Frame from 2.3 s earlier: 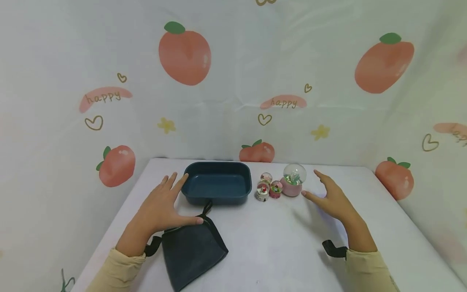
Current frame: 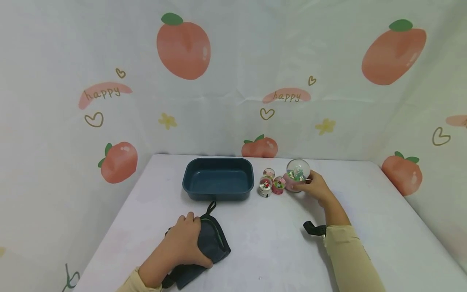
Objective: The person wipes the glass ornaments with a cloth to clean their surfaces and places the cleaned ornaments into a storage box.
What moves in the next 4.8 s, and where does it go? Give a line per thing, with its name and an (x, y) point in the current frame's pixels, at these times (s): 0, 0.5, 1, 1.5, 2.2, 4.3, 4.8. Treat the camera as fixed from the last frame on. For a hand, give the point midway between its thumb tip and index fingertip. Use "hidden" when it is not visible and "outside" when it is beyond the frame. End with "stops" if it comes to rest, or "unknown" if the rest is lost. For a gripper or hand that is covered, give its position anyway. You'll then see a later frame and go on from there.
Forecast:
dark gray cleaning cloth: (203, 247) (208, 250) (209, 251) (207, 238) (213, 211) hidden hidden
large snow globe with pink base: (296, 176) (296, 176) (299, 176) (307, 167) (317, 150) (260, 184) (254, 193)
left hand: (202, 246) (205, 252) (210, 250) (211, 235) (214, 199) unknown
right hand: (295, 181) (295, 183) (297, 183) (303, 173) (312, 156) (259, 193) (253, 200)

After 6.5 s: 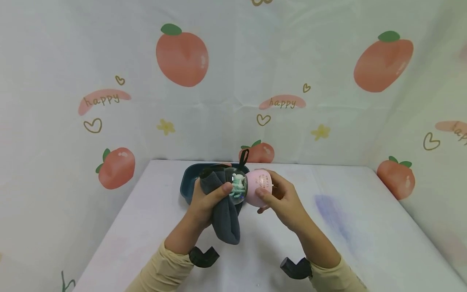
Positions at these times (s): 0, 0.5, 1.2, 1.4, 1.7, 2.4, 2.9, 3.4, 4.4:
dark gray cleaning cloth: (223, 203) (220, 201) (221, 202) (220, 200) (221, 205) (225, 208) (219, 212) (222, 211) (216, 206)
large snow globe with pink base: (247, 187) (241, 186) (243, 187) (242, 187) (242, 190) (247, 193) (243, 200) (244, 195) (239, 192)
left hand: (229, 175) (229, 176) (229, 177) (231, 179) (235, 182) (237, 186) (237, 189) (236, 188) (229, 184)
right hand: (252, 184) (249, 191) (253, 186) (251, 187) (254, 194) (256, 192) (254, 208) (254, 197) (250, 195)

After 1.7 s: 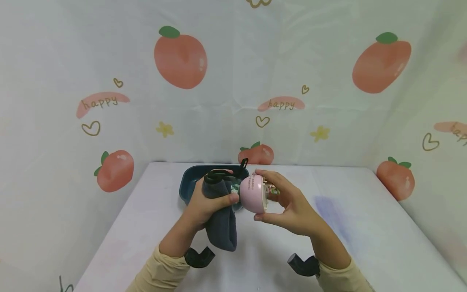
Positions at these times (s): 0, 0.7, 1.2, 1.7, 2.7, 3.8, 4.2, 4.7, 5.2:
dark gray cleaning cloth: (220, 208) (224, 210) (218, 214) (221, 213) (215, 209) (208, 210) (212, 211) stops
large snow globe with pink base: (242, 192) (246, 195) (242, 202) (244, 197) (239, 194) (232, 198) (236, 198) stops
left hand: (234, 184) (237, 188) (236, 191) (235, 190) (228, 186) stops
right hand: (254, 196) (256, 194) (253, 210) (254, 199) (249, 197) (242, 208) (249, 196) (244, 208) (247, 196)

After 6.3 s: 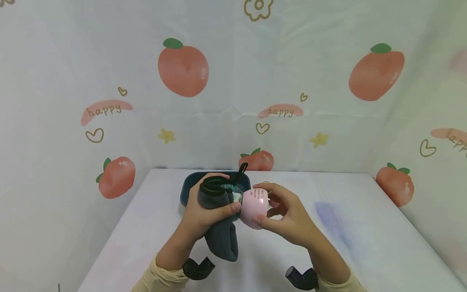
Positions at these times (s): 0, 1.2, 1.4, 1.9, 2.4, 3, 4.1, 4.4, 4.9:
right hand: (251, 205) (249, 214) (249, 211) (252, 208) (250, 207) (249, 215) stops

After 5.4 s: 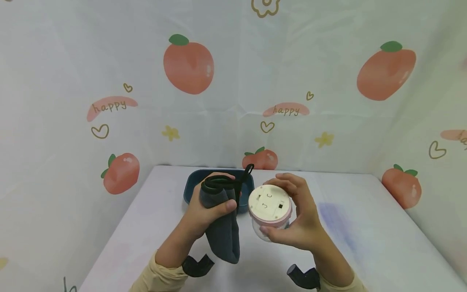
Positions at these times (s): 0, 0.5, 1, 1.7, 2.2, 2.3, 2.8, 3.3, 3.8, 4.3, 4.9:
dark gray cleaning cloth: (221, 217) (225, 219) (224, 218) (227, 221) (231, 223) (231, 223) (229, 223) (228, 222) (227, 217) (224, 214) (225, 219)
large snow globe with pink base: (270, 213) (265, 204) (269, 194) (278, 193) (281, 192) (285, 192) (288, 196) (291, 187) (285, 191) (267, 193) (260, 203)
left hand: (235, 191) (238, 193) (236, 192) (240, 194) (245, 197) (244, 196) (243, 195) (240, 194) (237, 190) (231, 186) (229, 188)
right hand: (268, 203) (264, 206) (267, 188) (277, 183) (284, 178) (290, 175) (294, 178) (291, 170) (291, 182) (268, 188) (257, 209)

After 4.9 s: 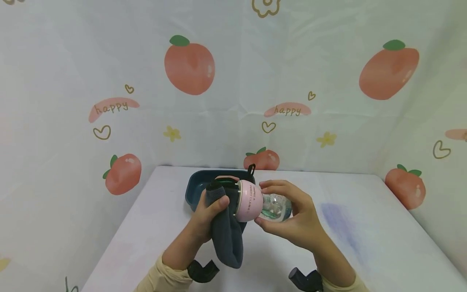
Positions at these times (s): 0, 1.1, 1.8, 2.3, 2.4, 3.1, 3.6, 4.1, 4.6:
dark gray cleaning cloth: (226, 220) (225, 214) (221, 214) (226, 230) (226, 229) (223, 225) (220, 225) (219, 224) (223, 221)
large snow globe with pink base: (261, 204) (260, 202) (255, 207) (255, 213) (254, 212) (247, 207) (247, 205) (244, 200) (245, 200)
left hand: (230, 188) (229, 186) (221, 185) (236, 197) (237, 197) (230, 193) stops
right hand: (258, 209) (255, 205) (250, 214) (249, 220) (248, 220) (256, 198) (252, 200) (249, 207) (253, 197)

